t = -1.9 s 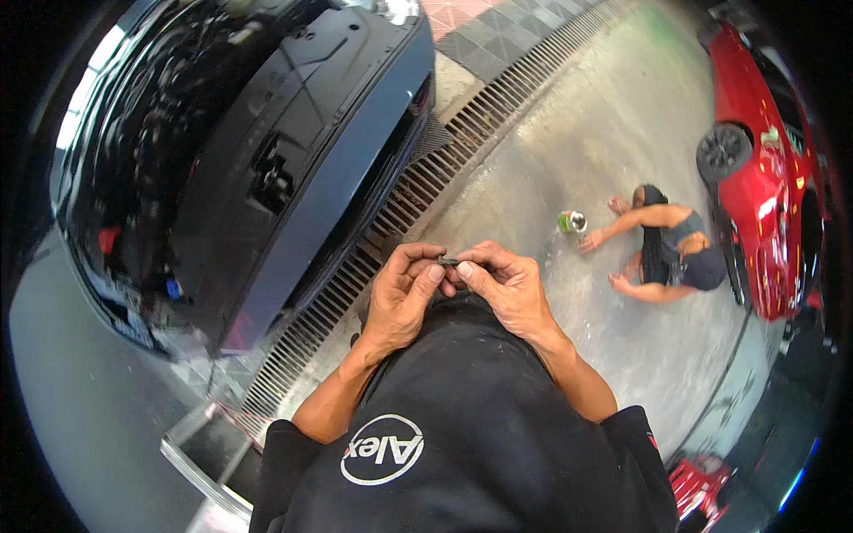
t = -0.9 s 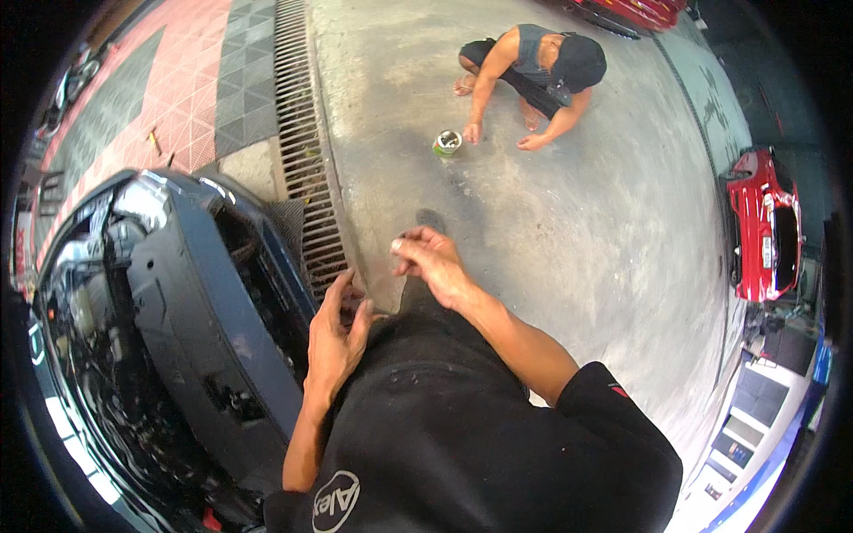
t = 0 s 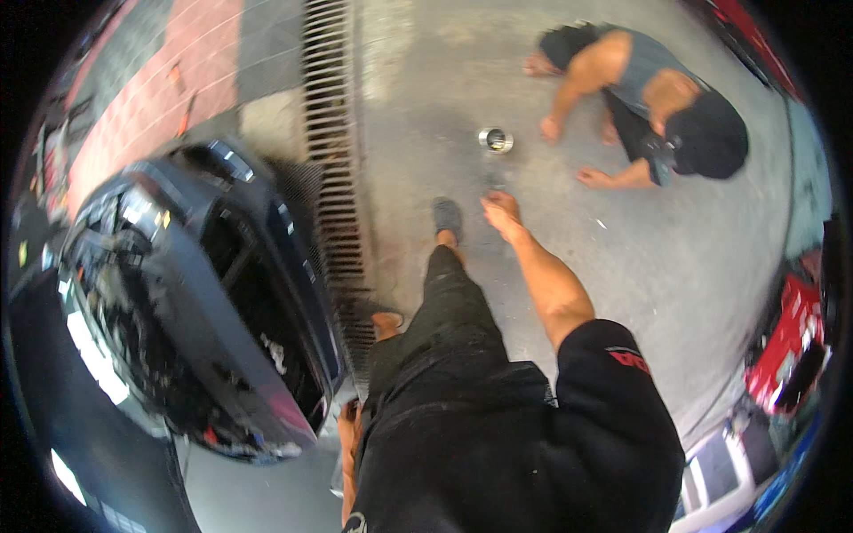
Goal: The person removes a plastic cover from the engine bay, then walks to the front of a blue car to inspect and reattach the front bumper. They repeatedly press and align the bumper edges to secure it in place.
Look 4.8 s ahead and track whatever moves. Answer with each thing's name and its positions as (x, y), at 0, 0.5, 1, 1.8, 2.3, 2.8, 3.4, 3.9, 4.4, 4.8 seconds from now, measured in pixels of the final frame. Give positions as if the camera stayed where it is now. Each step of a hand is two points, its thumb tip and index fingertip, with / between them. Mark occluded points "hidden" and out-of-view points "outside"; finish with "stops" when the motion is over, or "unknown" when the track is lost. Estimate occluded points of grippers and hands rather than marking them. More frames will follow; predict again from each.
blue car hood with black vent: (91, 433) (91, 433) (91, 433) (91, 433) (91, 433) (91, 433) (130, 493) (140, 494) (122, 475) (166, 384)
left hand: (361, 405)/(356, 398) (393, 408)/(370, 387) outside (599, 483)/(586, 480) (445, 481)/(431, 478) (413, 478)/(406, 474) (330, 462)/(330, 459) outside outside (264, 487)/(260, 493)
right hand: (482, 200)/(490, 195) (462, 235)/(465, 230) (579, 227)/(579, 220) (608, 239)/(604, 227) (321, 491)/(302, 472) outside unknown

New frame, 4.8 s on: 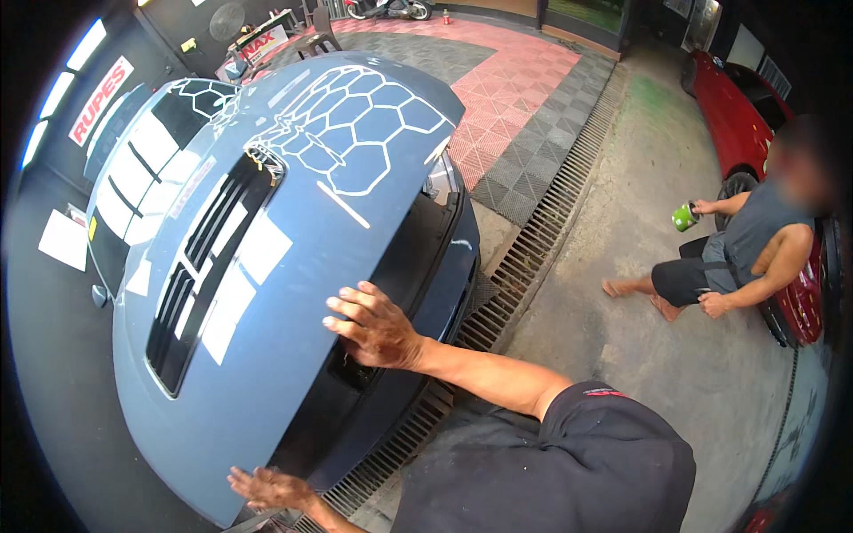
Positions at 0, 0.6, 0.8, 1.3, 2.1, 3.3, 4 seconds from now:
left hand: (256, 468)/(231, 467) (435, 470)/(428, 469) (454, 481)/(452, 484) (471, 444)/(468, 448) (381, 451)/(372, 451) (495, 243)/(487, 251) (448, 169)/(453, 173)
right hand: (344, 335)/(328, 320) (534, 388)/(542, 378) (574, 388)/(581, 382) (597, 327)/(600, 327) (591, 346)/(597, 346) (648, 342)/(648, 355) (610, 149)/(614, 156)

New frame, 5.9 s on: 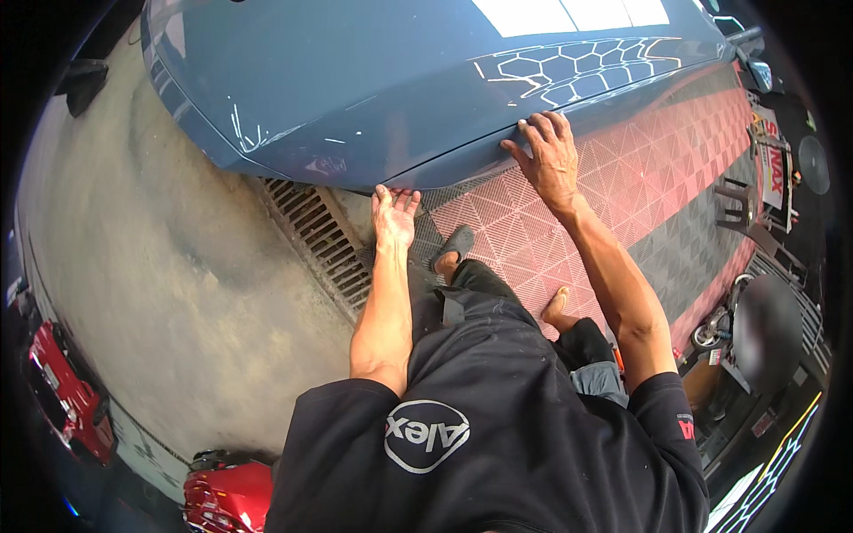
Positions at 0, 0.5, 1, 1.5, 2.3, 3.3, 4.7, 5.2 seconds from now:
left hand: (375, 185)/(387, 184) (376, 180)/(390, 178) (381, 173)/(390, 174) (369, 209)/(390, 201) (492, 133)/(458, 172) (422, 129)/(400, 168) (368, 176)/(361, 173) (359, 182)/(362, 182)
right hand: (508, 143)/(522, 121) (516, 137)/(521, 118) (512, 133)/(517, 112) (537, 140)/(532, 120) (581, 156)/(568, 150) (562, 123)/(547, 122) (556, 316)/(555, 317) (472, 240)/(474, 239)

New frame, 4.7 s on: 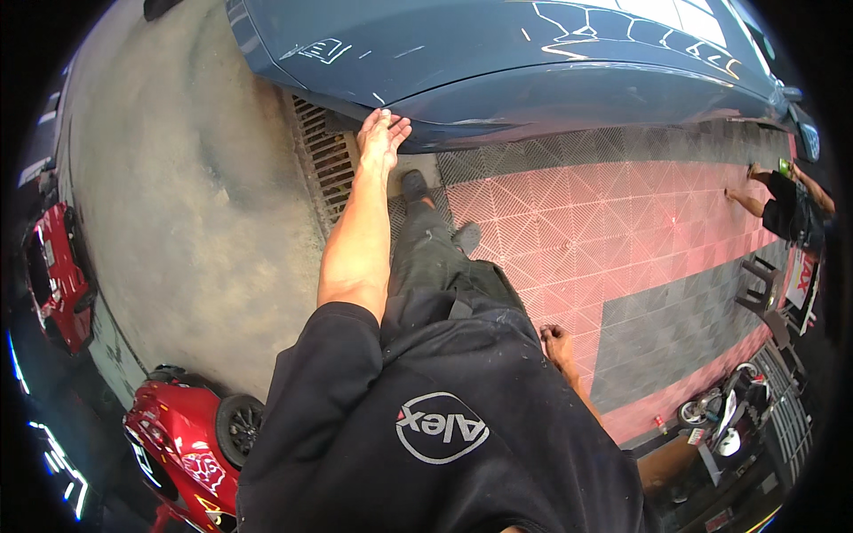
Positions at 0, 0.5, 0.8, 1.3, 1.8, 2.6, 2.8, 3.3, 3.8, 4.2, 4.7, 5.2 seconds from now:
left hand: (386, 110)/(382, 109) (376, 115)/(381, 118) (289, 141)/(293, 141) (271, 126)/(278, 127) (298, 118)/(304, 121) (339, 105)/(353, 106) (337, 106)/(351, 108) (333, 109)/(343, 109) (335, 109)/(345, 109) (339, 104)/(350, 110) (332, 96)/(337, 103) (320, 112)/(331, 114)
right hand: (543, 326)/(542, 330) (471, 203)/(475, 206) (385, 167)/(381, 175) (361, 156)/(362, 161) (411, 127)/(405, 131) (452, 161)/(433, 145) (455, 158)/(437, 143) (457, 156)/(438, 137) (454, 155)/(435, 142) (454, 168)/(437, 140) (472, 150)/(454, 142) (469, 153)/(462, 156)

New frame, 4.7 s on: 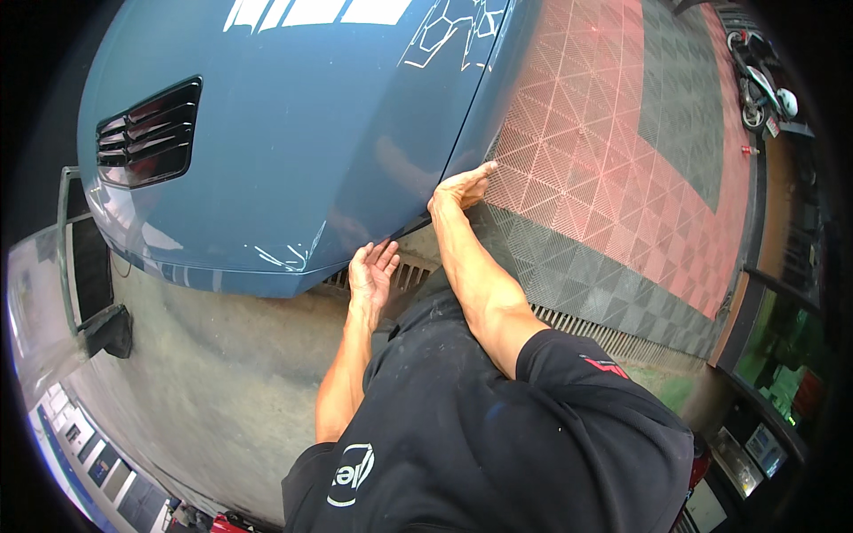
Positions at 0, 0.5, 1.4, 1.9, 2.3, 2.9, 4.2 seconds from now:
left hand: (366, 246)/(374, 245) (373, 264)/(382, 256) (353, 322)/(360, 313) (317, 377)/(322, 367) (271, 320)/(274, 312) (222, 219)/(191, 198) (266, 269)/(244, 249)
right hand: (498, 164)/(472, 172) (501, 168)/(487, 174) (443, 186)/(428, 199) (470, 175)/(462, 171) (501, 165)/(477, 168) (485, 173)/(466, 179) (475, 296)/(473, 295)

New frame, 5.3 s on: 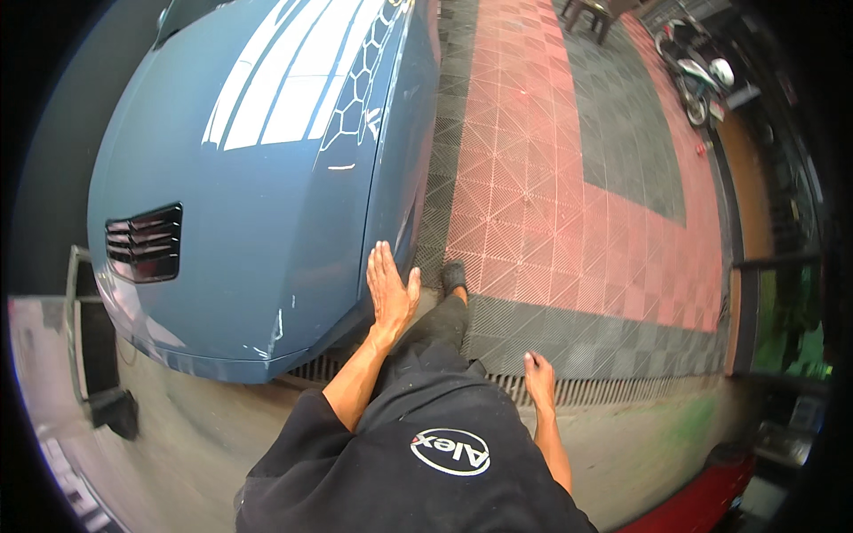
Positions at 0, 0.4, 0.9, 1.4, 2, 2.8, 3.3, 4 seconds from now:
left hand: (414, 271)/(383, 243) (420, 173)/(380, 158) (393, 142)/(371, 147) (382, 131)/(373, 140) (373, 128)/(372, 139) (388, 147)/(384, 151) (359, 319)/(357, 312) (355, 325)/(356, 321)
right hand: (529, 355)/(533, 352) (471, 171)/(461, 155) (389, 133)/(372, 129) (382, 128)/(374, 123) (378, 127)/(375, 125) (384, 145)/(377, 131) (394, 140)/(382, 119) (400, 150)/(377, 133)

